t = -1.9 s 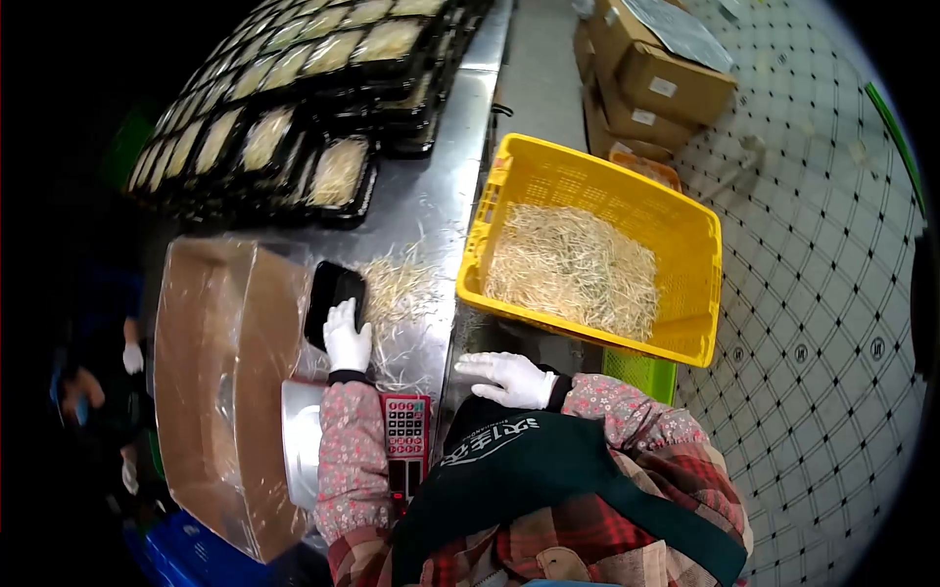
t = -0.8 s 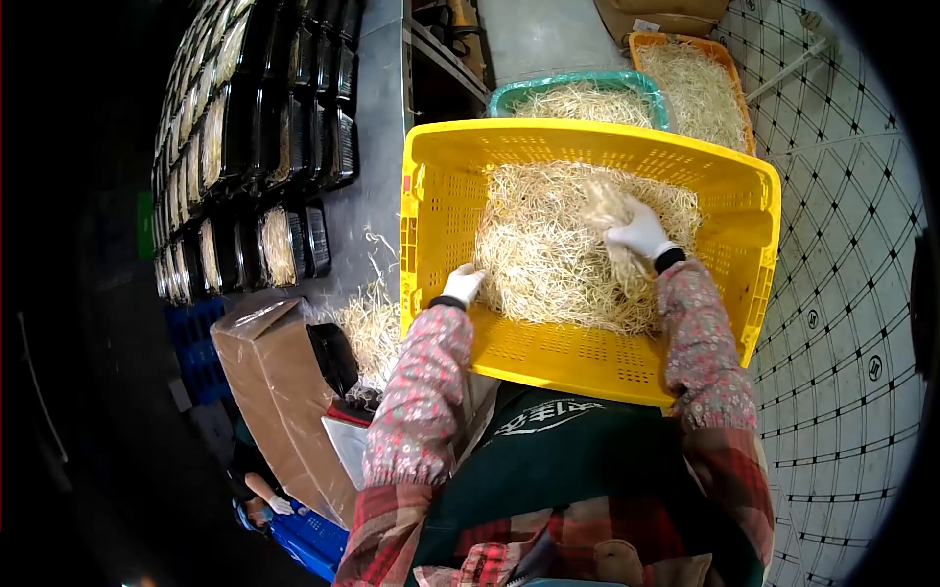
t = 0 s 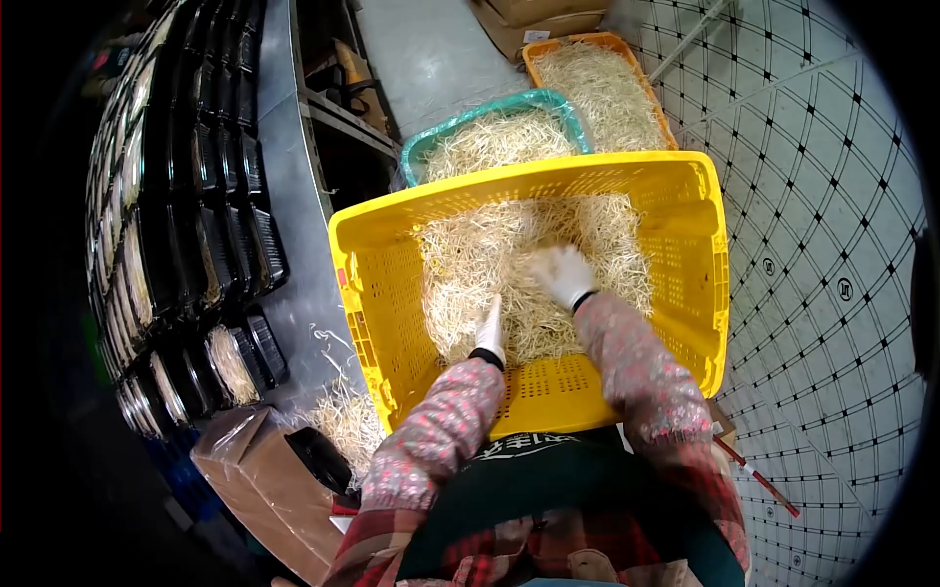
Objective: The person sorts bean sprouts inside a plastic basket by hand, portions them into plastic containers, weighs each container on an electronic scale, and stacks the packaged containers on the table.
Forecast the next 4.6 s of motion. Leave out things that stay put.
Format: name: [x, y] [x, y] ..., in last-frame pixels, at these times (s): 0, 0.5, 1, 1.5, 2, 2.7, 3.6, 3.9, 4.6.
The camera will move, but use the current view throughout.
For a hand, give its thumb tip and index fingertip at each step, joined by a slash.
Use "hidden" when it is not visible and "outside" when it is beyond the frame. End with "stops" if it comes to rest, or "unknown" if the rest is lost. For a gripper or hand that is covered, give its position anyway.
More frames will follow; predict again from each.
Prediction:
left hand: [497, 295]/[482, 308] [507, 261]/[487, 223] [505, 320]/[506, 272] [518, 283]/[516, 241] [496, 294]/[479, 257] [497, 290]/[487, 255] [501, 340]/[491, 277] [506, 322]/[490, 276] [513, 335]/[499, 288]
right hand: [532, 266]/[551, 254] [565, 229]/[571, 203] [568, 295]/[554, 253] [597, 258]/[593, 236] [608, 272]/[617, 249] [574, 259]/[583, 224] [549, 337]/[534, 262] [547, 299]/[537, 259] [560, 277]/[573, 234]

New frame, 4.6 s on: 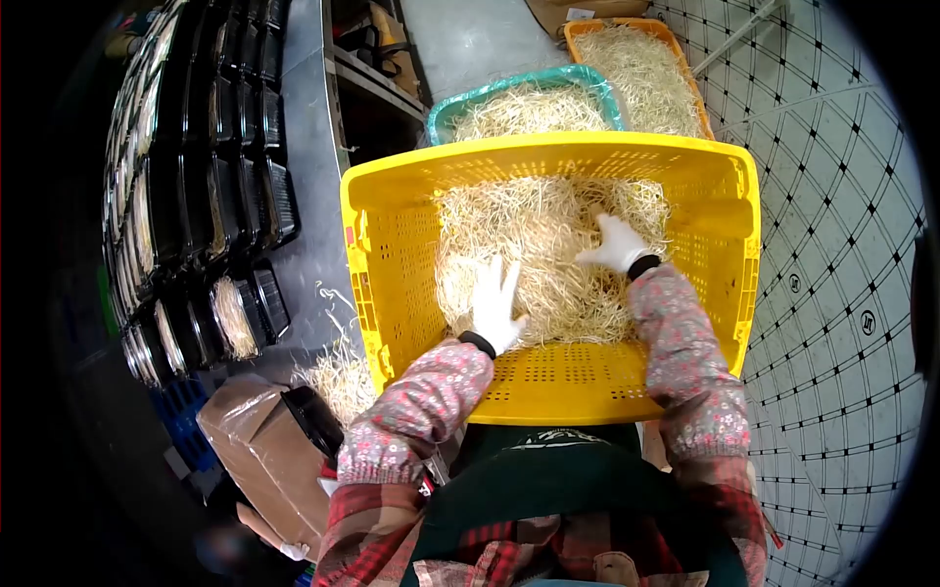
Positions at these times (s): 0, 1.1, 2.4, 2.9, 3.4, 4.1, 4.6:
bunch of bean sprouts: [529, 271] [551, 269] [546, 280] [546, 280] [546, 280] [526, 266] [541, 253]
left hand: [524, 315]/[515, 263] [530, 253]/[522, 235] [527, 298]/[548, 283] [515, 297]/[531, 281] [464, 283]/[467, 268] [298, 467]/[287, 469] [333, 435]/[337, 430]
right hand: [580, 260]/[599, 217] [577, 249]/[587, 229] [592, 257]/[594, 259] [669, 171]/[660, 142] [554, 301]/[550, 273] [542, 289]/[542, 231] [548, 278]/[541, 236]

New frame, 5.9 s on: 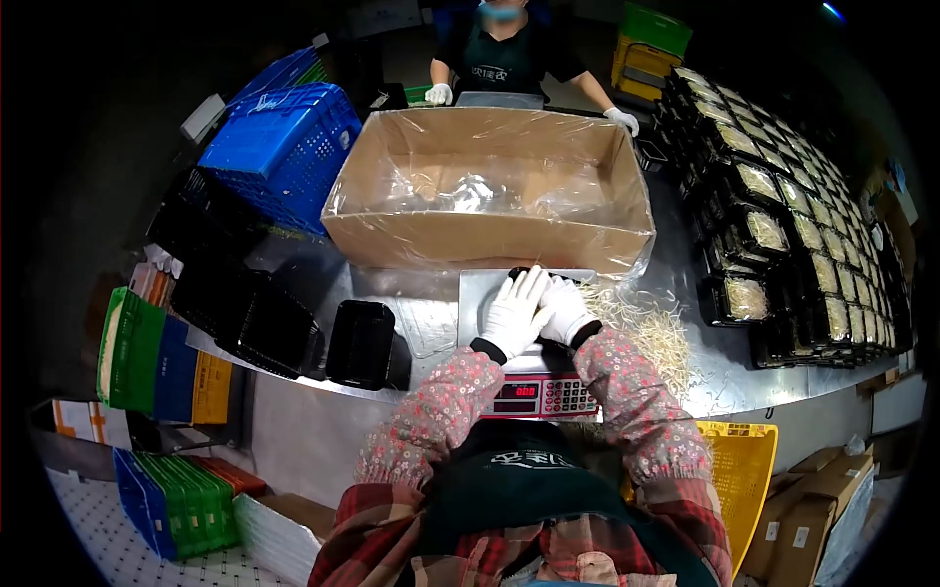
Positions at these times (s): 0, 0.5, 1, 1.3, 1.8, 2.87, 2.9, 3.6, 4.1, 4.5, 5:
black plastic tray: [540, 298] [557, 309] stops
left hand: [548, 310]/[542, 274] [540, 304]/[543, 277] [541, 303]/[535, 280] [522, 295]/[515, 269] [383, 291]/[382, 275] [533, 300]/[532, 275] [533, 300]/[532, 275] [528, 302]/[532, 277] [554, 294]/[538, 254] [574, 330]/[557, 289] [574, 335]/[558, 282]
right hand: [535, 312]/[533, 287] [592, 327]/[585, 281] [634, 286]/[635, 284] [683, 283]/[682, 281] [684, 302]/[682, 297] [574, 312]/[583, 258] [559, 318]/[568, 258] [618, 300]/[623, 294] [613, 314]/[624, 248] [598, 310]/[598, 298] [637, 290]/[643, 289]

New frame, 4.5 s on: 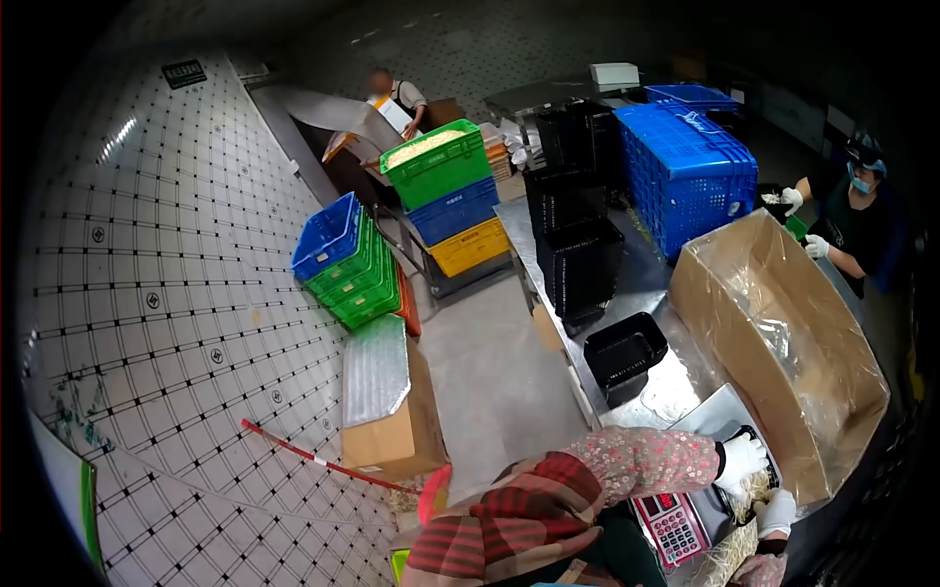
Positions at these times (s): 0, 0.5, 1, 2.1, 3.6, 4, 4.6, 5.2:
left hand: [736, 500]/[760, 464] [734, 502]/[767, 459] [743, 472]/[756, 456] [756, 477]/[761, 470] [728, 397]/[730, 358] [760, 422]/[771, 414] [756, 416]/[772, 411] [726, 467]/[742, 437]
right hand: [756, 507]/[765, 500] [789, 521]/[791, 524] [751, 492]/[767, 465] [753, 471]/[766, 459] [862, 440]/[861, 433] [743, 509]/[740, 507] [787, 501]/[786, 505] [766, 512]/[774, 501]

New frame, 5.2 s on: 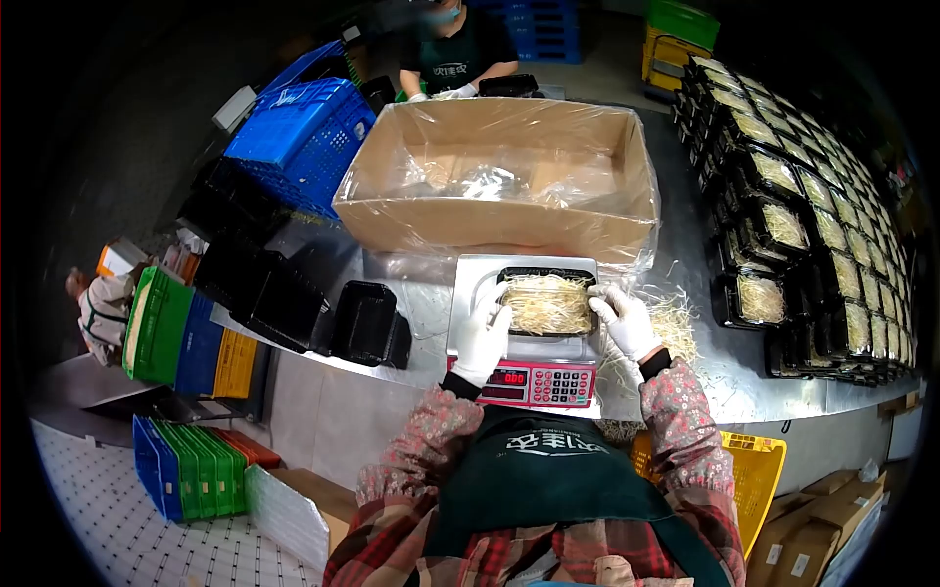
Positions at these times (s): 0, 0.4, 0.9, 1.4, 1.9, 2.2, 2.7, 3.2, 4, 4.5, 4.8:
black plastic tray: [546, 302] [546, 304] [546, 302] [546, 302] [601, 322] [774, 288] [789, 286] [782, 309] [781, 292] [771, 287] [771, 287]
bunch of bean sprouts: [546, 304] [546, 305] [545, 303] [545, 303] [596, 322] [771, 286] [785, 286] [773, 309] [774, 290] [768, 285] [768, 285]
left hand: [511, 316]/[499, 282] [507, 278]/[510, 275] [502, 324]/[504, 323] [529, 322]/[551, 337] [543, 325]/[549, 342] [537, 313]/[543, 319] [571, 308]/[575, 311] [736, 297]/[741, 280] [745, 266]/[744, 260] [742, 320]/[738, 306] [702, 411]/[712, 402]
right hand: [595, 301]/[593, 286] [579, 274]/[580, 282] [587, 326]/[596, 327] [548, 255]/[561, 247] [624, 306]/[621, 302] [779, 307]/[782, 313] [806, 289]/[810, 288] [781, 305]/[790, 290] [776, 289]/[785, 273] [774, 277]/[780, 265] [786, 269]/[798, 249]

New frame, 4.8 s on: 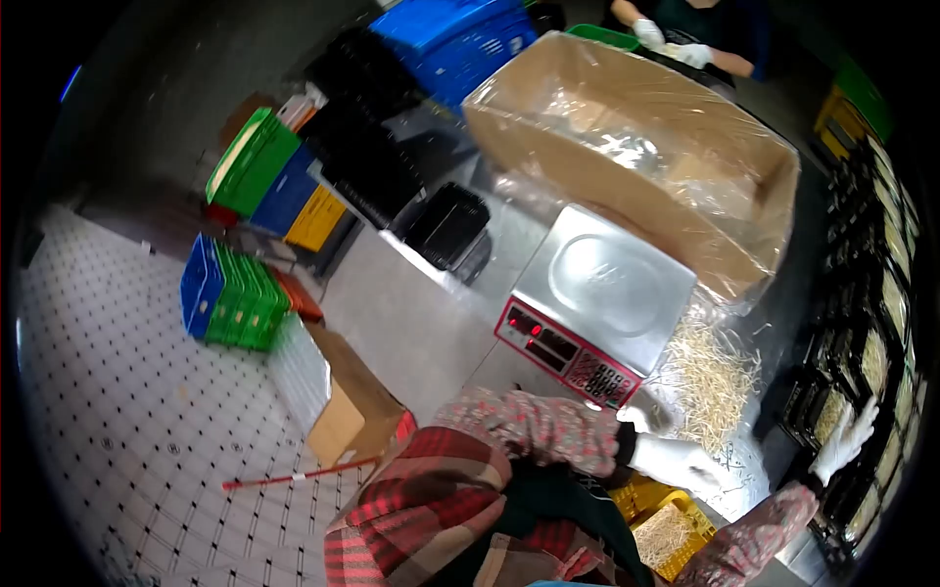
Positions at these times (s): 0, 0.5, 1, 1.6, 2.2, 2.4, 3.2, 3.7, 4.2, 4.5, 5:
black plastic tray: [446, 225] [446, 225] [446, 225] [446, 225] [446, 225] [446, 225] [446, 225] [446, 225] [451, 216] [457, 193] [728, 391]
black smartphone: hidden [421, 275] [448, 262] [466, 259] [478, 265] [478, 265] [478, 265] [478, 265] hidden hidden hidden
left hand: [705, 494]/[719, 490] [421, 410]/[424, 404] [423, 444]/[418, 434] [432, 438]/[423, 425] [428, 437]/[423, 428] [420, 434]/[414, 425] [407, 436]/[407, 432] [381, 308]/[366, 280] [449, 248]/[443, 248] [449, 221]/[447, 215] [695, 399]/[719, 391]
right hand: [854, 407]/[874, 397] [475, 381]/[478, 390] [449, 275]/[472, 276] [463, 270]/[482, 250] [430, 399]/[439, 387] [429, 405]/[432, 402] [439, 389]/[452, 390] [463, 392]/[470, 403] [500, 454]/[510, 458] [521, 479]/[526, 479] [545, 579]/[551, 569]

